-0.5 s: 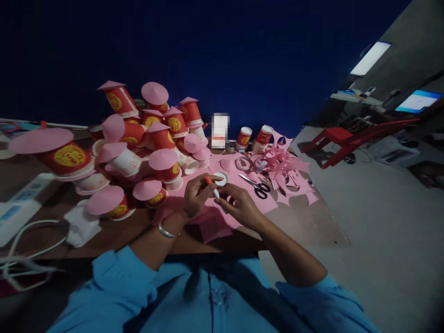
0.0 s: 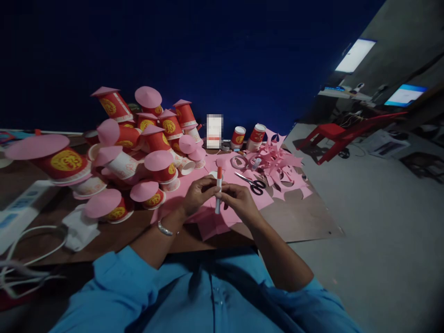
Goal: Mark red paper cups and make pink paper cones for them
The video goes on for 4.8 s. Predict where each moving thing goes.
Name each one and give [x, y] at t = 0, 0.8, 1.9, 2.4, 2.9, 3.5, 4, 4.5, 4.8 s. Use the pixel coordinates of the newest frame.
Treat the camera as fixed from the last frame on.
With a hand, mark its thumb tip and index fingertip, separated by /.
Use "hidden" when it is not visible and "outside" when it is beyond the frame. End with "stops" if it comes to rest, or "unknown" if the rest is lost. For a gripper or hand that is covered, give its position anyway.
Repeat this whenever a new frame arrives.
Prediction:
white marker with red end: [219, 192] [226, 198] [239, 176] [244, 164] [234, 178] [233, 176] [233, 180] [236, 191] [243, 185]
left hand: [221, 188]/[221, 187] [228, 196]/[224, 196] [222, 188]/[215, 181] [218, 195]/[213, 172] [213, 176]/[209, 171] [223, 191]/[218, 173] [220, 189]/[215, 171] [220, 188]/[210, 169] [218, 190]/[215, 172]
right hand: [214, 194]/[212, 196] [252, 169]/[251, 169] [234, 181]/[229, 181] [233, 161]/[231, 158] [222, 183]/[222, 171] [222, 186]/[226, 167] [222, 186]/[224, 171] [229, 198]/[223, 183] [234, 184]/[228, 184]

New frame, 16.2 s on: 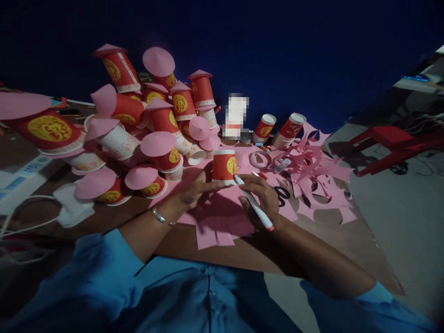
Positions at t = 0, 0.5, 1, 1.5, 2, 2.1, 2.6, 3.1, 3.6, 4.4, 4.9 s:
right hand: [239, 197]/[238, 188] [235, 198]/[234, 189] [234, 196]/[232, 188] [237, 198]/[233, 192] stops

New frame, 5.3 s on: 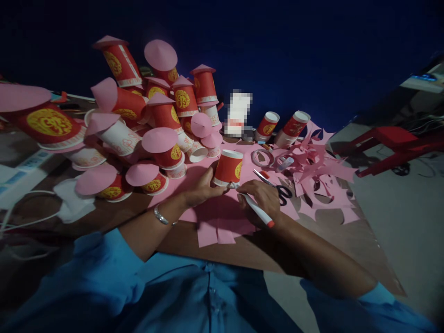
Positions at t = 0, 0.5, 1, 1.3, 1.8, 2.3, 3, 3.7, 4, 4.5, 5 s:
right hand: [239, 193]/[236, 194] [237, 193]/[235, 194] [237, 192]/[235, 192] [240, 191]/[236, 192] [239, 191]/[237, 191] [241, 190]/[237, 190] [241, 190]/[238, 190] [241, 191]/[237, 192] [239, 192]/[235, 193] [242, 190]/[240, 183] [239, 196]/[236, 190]

